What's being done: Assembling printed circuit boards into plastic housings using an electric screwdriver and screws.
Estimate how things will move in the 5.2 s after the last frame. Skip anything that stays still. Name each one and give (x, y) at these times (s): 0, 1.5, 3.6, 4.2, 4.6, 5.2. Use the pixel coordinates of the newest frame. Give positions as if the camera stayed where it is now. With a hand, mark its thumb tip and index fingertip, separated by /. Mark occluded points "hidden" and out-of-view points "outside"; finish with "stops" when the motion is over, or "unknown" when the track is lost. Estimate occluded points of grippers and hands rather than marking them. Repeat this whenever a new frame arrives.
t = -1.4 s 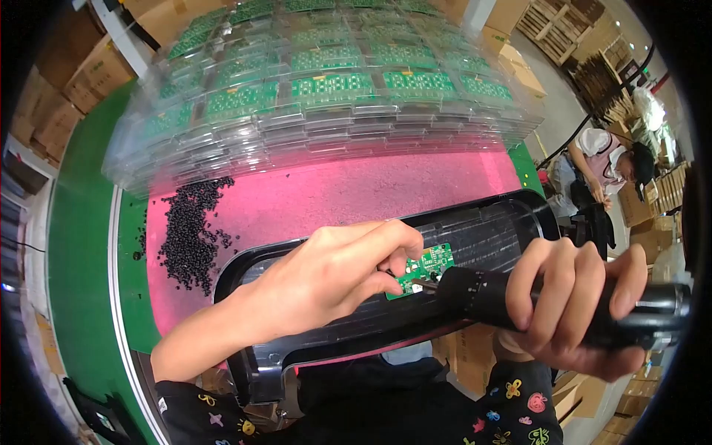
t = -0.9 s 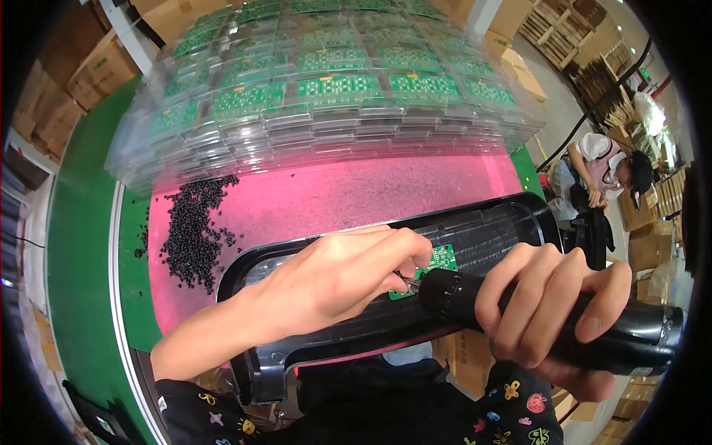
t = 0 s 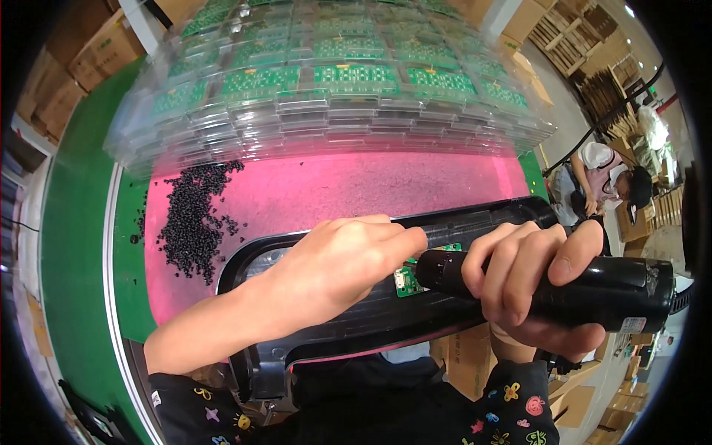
black electric screwdriver: (545, 285) (554, 294) (564, 296) (574, 260) (571, 247) (520, 161)
black plastic housing: (384, 298) (384, 298) (384, 298) (384, 298) (384, 298) (409, 252)
green circuit board: (425, 270) (425, 270) (425, 270) (425, 270) (425, 270) (392, 262)
left hand: (399, 264)/(408, 248) (413, 272)/(447, 235) (413, 284)/(462, 254) (392, 296)/(417, 261) (393, 288)/(411, 262) (274, 251)/(277, 224)
right hand: (594, 360)/(570, 264) (626, 353)/(613, 271) (633, 354)/(621, 275) (596, 290)/(558, 237) (591, 269)/(539, 229) (618, 261)/(637, 244)

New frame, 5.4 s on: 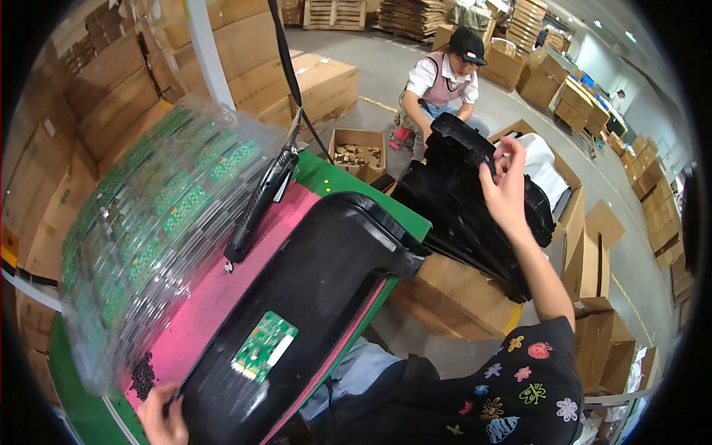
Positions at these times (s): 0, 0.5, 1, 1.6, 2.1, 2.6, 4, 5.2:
black electric screwdriver: (261, 205) (261, 205) (261, 205) (261, 205) (261, 205) (261, 205) (261, 205) (213, 218)
black plastic housing: (287, 317) outside outside hidden hidden hidden hidden hidden
black plastic housing: hidden (494, 200) (452, 167) (271, 355) (275, 353) (267, 347) stops
green circuit board: hidden hidden hidden (91, 214) (128, 176) (87, 255) (272, 323) (274, 323)
left hand: (179, 397)/(170, 383) outside unknown
right hand: (487, 172)/(504, 146) (516, 219)/(517, 201) (488, 210)/(460, 190) (195, 311)/(167, 300) (139, 185)/(119, 172) (91, 250)/(77, 201) (321, 308)/(287, 287) (210, 190)/(189, 178)

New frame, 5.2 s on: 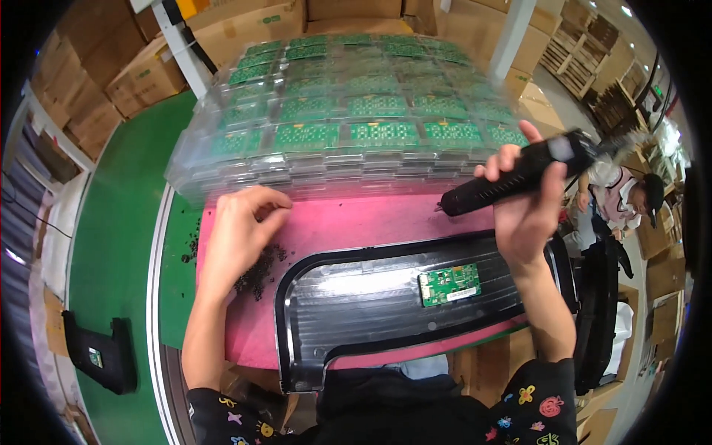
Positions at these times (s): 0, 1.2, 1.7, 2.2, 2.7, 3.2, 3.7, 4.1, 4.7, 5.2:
black electric screwdriver: (517, 174) (564, 313) (562, 244) (553, 236) (558, 279) (555, 287) (545, 284) (520, 252) (508, 239) (548, 276)
left hand: (277, 215)/(278, 205) (437, 292)/(445, 270) (423, 299)/(417, 285) (412, 314)/(407, 300) (428, 303)/(424, 288) (436, 289)/(444, 287) (426, 283)/(428, 287) (423, 251)/(415, 250) (419, 257)/(411, 246) (429, 293)/(426, 274)
right hand: (562, 166)/(519, 124) (608, 374)/(600, 316) (606, 257)/(550, 227) (584, 247)/(532, 221) (631, 286)/(591, 255) (638, 286)/(610, 262) (632, 292)/(593, 264) (570, 279)/(500, 231) (513, 267)/(467, 231) (636, 289)/(589, 243)

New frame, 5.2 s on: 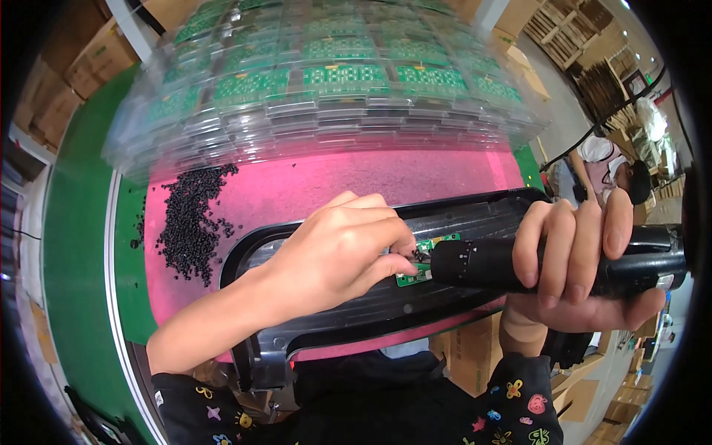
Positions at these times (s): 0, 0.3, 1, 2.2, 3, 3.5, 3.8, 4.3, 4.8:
black electric screwdriver: (556, 263) (543, 277) (528, 281) (539, 282) (522, 236) (509, 193) (548, 256) (576, 290) (565, 249)
left hand: (404, 271)/(399, 250) (402, 269)/(400, 253) (398, 234)/(382, 233) (410, 257)/(408, 248) (390, 224)/(384, 218) unknown
right hand: (662, 298)/(614, 231) (637, 316)/(581, 250) (585, 349)/(519, 260) (607, 353)/(576, 275) (572, 331)/(481, 240) (545, 252)/(446, 196) (628, 328)/(580, 235) (644, 355)/(622, 273) (606, 273)/(550, 225)

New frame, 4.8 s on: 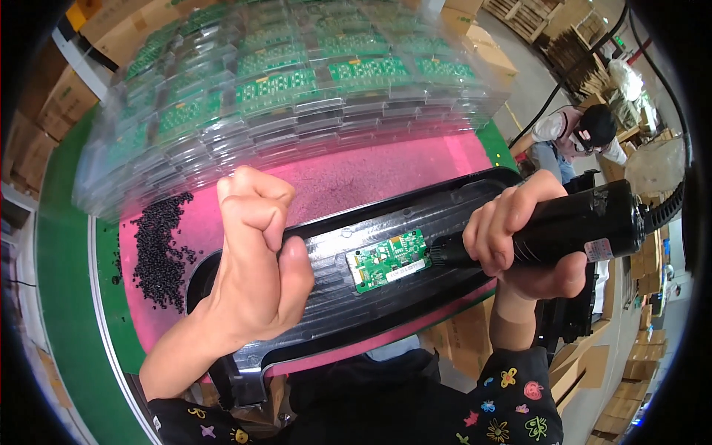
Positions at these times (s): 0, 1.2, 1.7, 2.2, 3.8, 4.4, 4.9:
black electric screwdriver: (542, 234) (439, 138) stops
black plastic housing: (356, 278) (253, 62) hidden hidden (77, 372) stops
green circuit board: (389, 260) (147, 206) hidden hidden (75, 381) stops
black plastic housing: hidden (578, 278) (578, 278) (561, 278) (357, 290) (365, 282) (365, 282)
green circuit board: hidden hidden hidden hidden outside (359, 140) (398, 263)
left hand: (294, 245)/(281, 229) (90, 335)/(68, 320) (54, 326)/(43, 319) (60, 327)/(50, 317) (280, 259)/(275, 244) (302, 255)/(265, 140) (349, 301)/(353, 242)
right hand: (589, 264)/(516, 210) (620, 235)/(638, 230) (551, 285)/(565, 271) (555, 292)/(562, 281) outside (382, 195)/(386, 19) (445, 286)/(442, 226)

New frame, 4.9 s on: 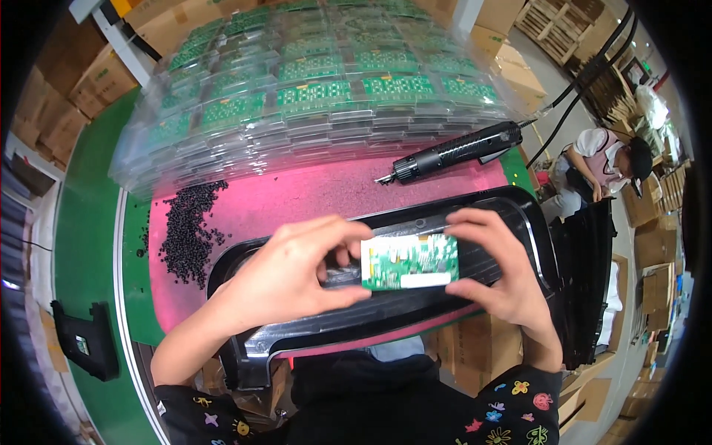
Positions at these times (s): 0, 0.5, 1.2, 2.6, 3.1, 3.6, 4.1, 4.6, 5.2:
black electric screwdriver: (456, 152) (456, 152) (456, 152) (543, 303) (531, 307) (537, 225) (521, 208) (516, 229) (499, 268)
black plastic housing: (384, 284) (384, 284) (369, 283) stops
left hand: (360, 293)/(371, 239) (361, 297)/(364, 252) (239, 209)/(237, 199) (359, 277)/(366, 263) (365, 273)/(376, 263) (363, 279)/(364, 268) (360, 295)/(364, 287) (362, 289)/(365, 280) (367, 279)/(369, 263)
right hand: (449, 289)/(451, 233) (437, 284)/(431, 239) (513, 213)/(523, 165) (643, 364)/(634, 292) (599, 397)/(595, 318) (604, 260)/(533, 194) (575, 220)/(501, 183) (561, 254)/(498, 197) (622, 302)/(571, 249)

